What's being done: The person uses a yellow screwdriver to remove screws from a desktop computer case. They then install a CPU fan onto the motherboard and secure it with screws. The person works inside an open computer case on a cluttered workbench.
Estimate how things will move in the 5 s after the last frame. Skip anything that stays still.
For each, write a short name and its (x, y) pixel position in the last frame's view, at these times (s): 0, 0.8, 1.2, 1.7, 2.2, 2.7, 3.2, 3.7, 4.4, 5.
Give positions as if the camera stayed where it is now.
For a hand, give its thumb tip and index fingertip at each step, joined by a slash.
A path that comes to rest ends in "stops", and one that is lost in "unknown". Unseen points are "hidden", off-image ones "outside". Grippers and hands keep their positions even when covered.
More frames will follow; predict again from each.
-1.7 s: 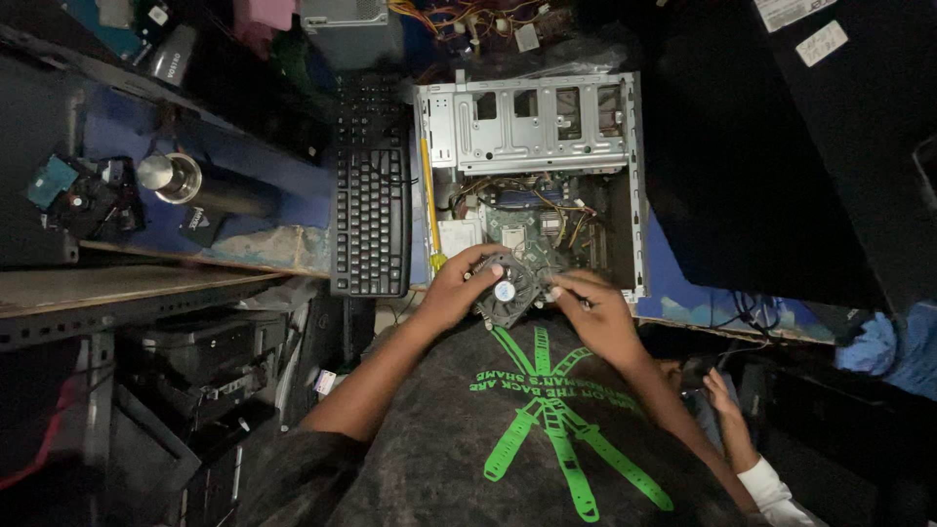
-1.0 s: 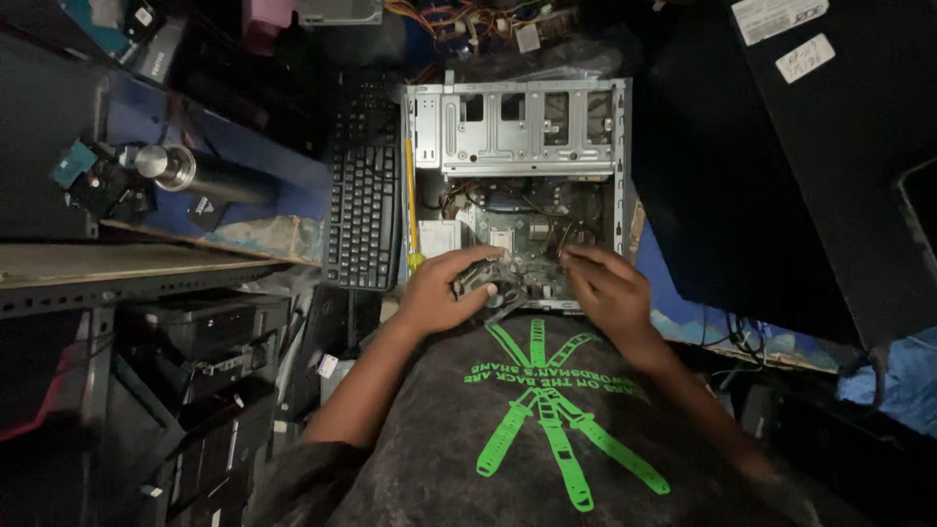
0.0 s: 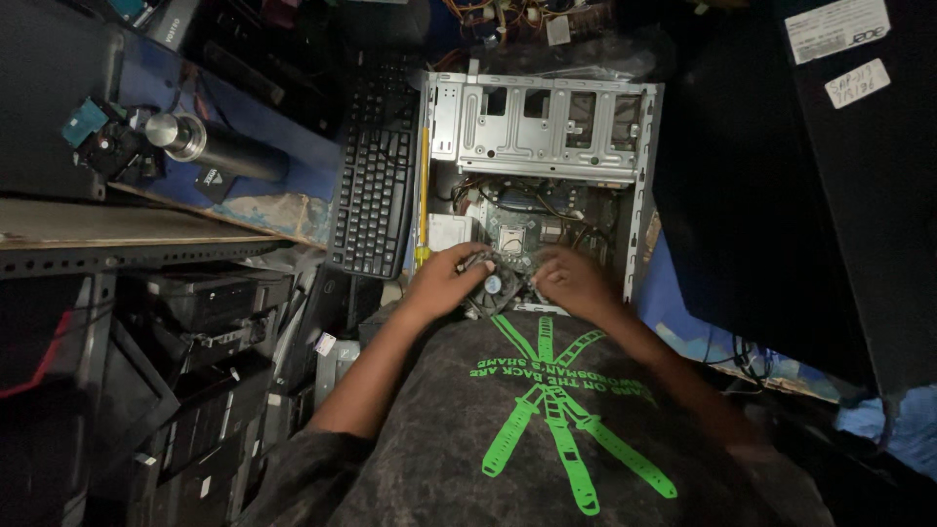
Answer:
black CPU cooler fan: (493, 284) (496, 280) (523, 227) (529, 224) (524, 237) (519, 247) (518, 248) stops
left hand: (489, 266)/(484, 248) (490, 262)/(490, 249) (513, 220)/(496, 189) (517, 225)/(499, 193) (432, 216)/(418, 200) (435, 222)/(420, 205) stops
right hand: (539, 282)/(538, 262) (547, 274)/(543, 264) (543, 229)/(543, 201) (530, 259)/(537, 179) (533, 264)/(527, 210) (531, 268)/(512, 220) (531, 270)/(516, 223) (521, 275)/(510, 227) stops

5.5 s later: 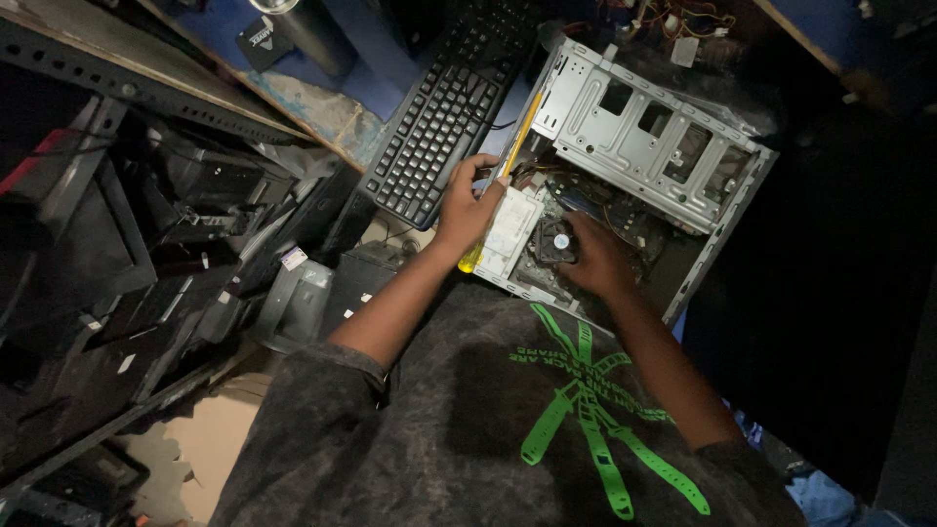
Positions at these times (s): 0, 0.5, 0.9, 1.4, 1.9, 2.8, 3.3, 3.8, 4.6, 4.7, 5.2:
right hand: (560, 266)/(567, 214) (562, 267)/(564, 214) (571, 252)/(559, 219) (565, 265)/(566, 213) (560, 274)/(568, 224) (554, 271)/(561, 217) (556, 273)/(559, 222) (558, 276)/(570, 224) (559, 271)/(557, 231) (553, 270)/(559, 229) (555, 266)/(559, 218)

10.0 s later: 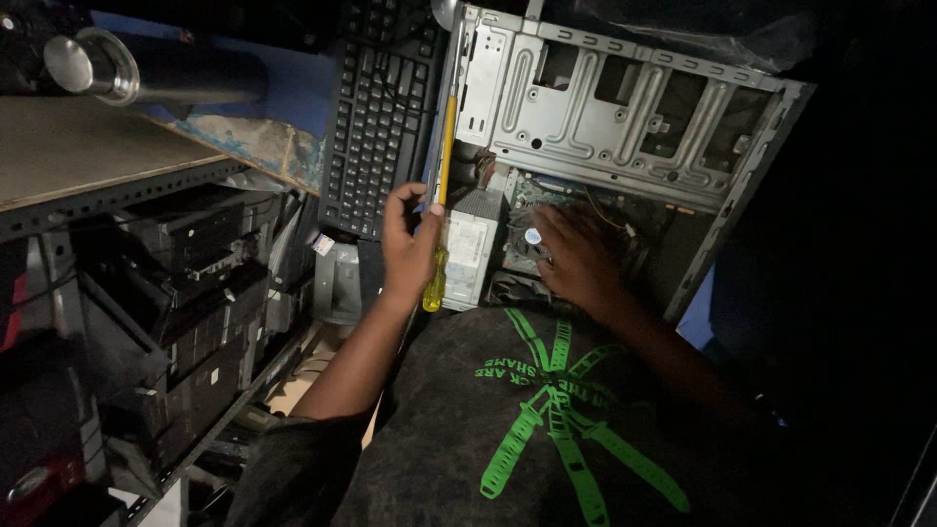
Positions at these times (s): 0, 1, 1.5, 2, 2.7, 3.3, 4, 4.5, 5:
black CPU cooler fan: (533, 236) (531, 235) (534, 235) (530, 234) (530, 224) (532, 221) (530, 217) (539, 205) (539, 205)
long yellow screwdriver: (445, 168) (445, 168) (445, 168) (445, 168) (445, 168) (445, 168) (445, 168) (436, 157) (518, 193)
left hand: (438, 208)/(425, 190) (435, 207)/(423, 187) (439, 206)/(426, 186) (440, 205)/(424, 185) (448, 195)/(426, 171) (447, 190)/(427, 169) (443, 189)/(419, 165) (436, 195)/(427, 190) (514, 248)/(528, 228)
right hand: (542, 262)/(535, 212) (540, 262)/(535, 212) (542, 260)/(536, 216) (540, 264)/(527, 219) (545, 249)/(527, 211) (541, 253)/(530, 208) (539, 245)/(538, 186) (592, 256)/(612, 210) (585, 316)/(586, 261)

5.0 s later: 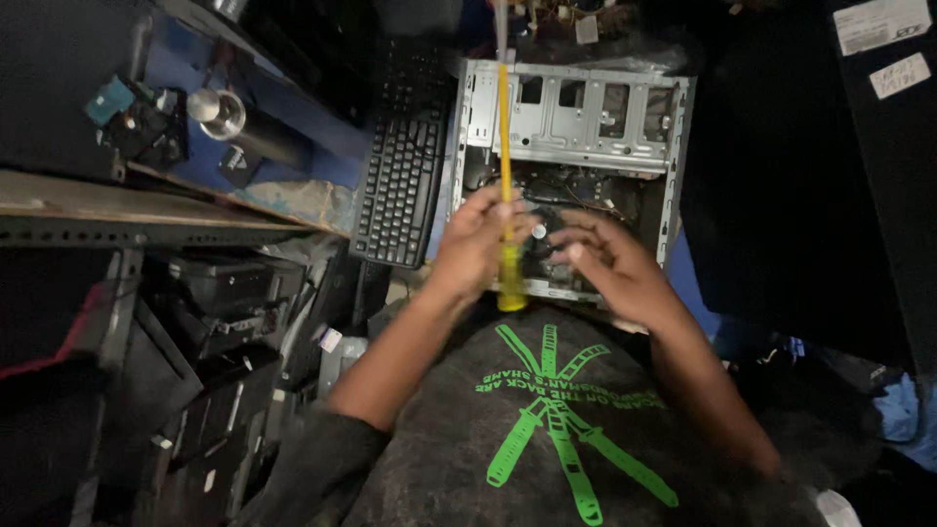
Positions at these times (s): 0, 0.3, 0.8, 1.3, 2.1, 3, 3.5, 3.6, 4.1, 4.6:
long yellow screwdriver: (505, 161) (579, 168) (667, 292) (625, 266) (623, 263) (611, 270) (606, 265) (620, 262) stops
left hand: (507, 206)/(517, 194) (596, 191)/(608, 176) (592, 262)/(609, 240) (586, 277)/(588, 264) (580, 274)/(585, 262) (583, 280)/(587, 264) (585, 271)/(583, 267) (590, 280)/(583, 261) (596, 284)/(589, 265) (599, 283)/(590, 263)
right hand: (571, 253)/(566, 217) (637, 277)/(648, 245) (696, 336)/(740, 310) (631, 279)/(669, 255) (623, 276)/(660, 251) (616, 299)/(645, 268) (632, 307)/(642, 263) (617, 279)/(660, 257) (625, 282)/(658, 253) (633, 282)/(669, 260)

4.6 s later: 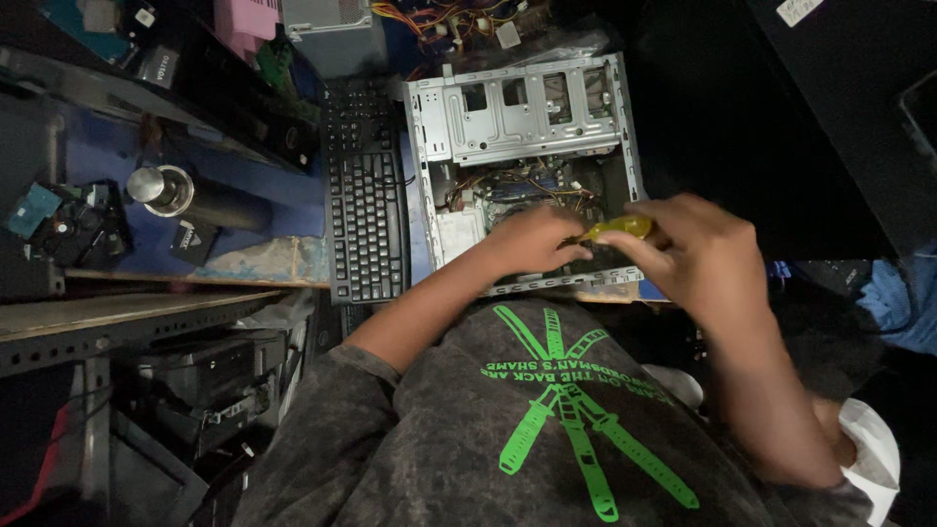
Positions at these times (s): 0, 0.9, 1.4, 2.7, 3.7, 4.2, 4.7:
long yellow screwdriver: (600, 230) (588, 233) (591, 223) (541, 177) (527, 185) (524, 182) (496, 177)
left hand: (584, 259)/(571, 243) (575, 250)/(572, 245) (575, 247)/(571, 238) (532, 208)/(522, 198) (519, 202)/(523, 201) (520, 192)/(525, 189) (500, 188)/(506, 186)
right hand: (607, 238)/(633, 209) (606, 245)/(608, 205) (595, 241)/(608, 198) (546, 192)/(561, 150) (538, 193)/(530, 152) (543, 188)/(517, 153) (514, 184)/(491, 153)

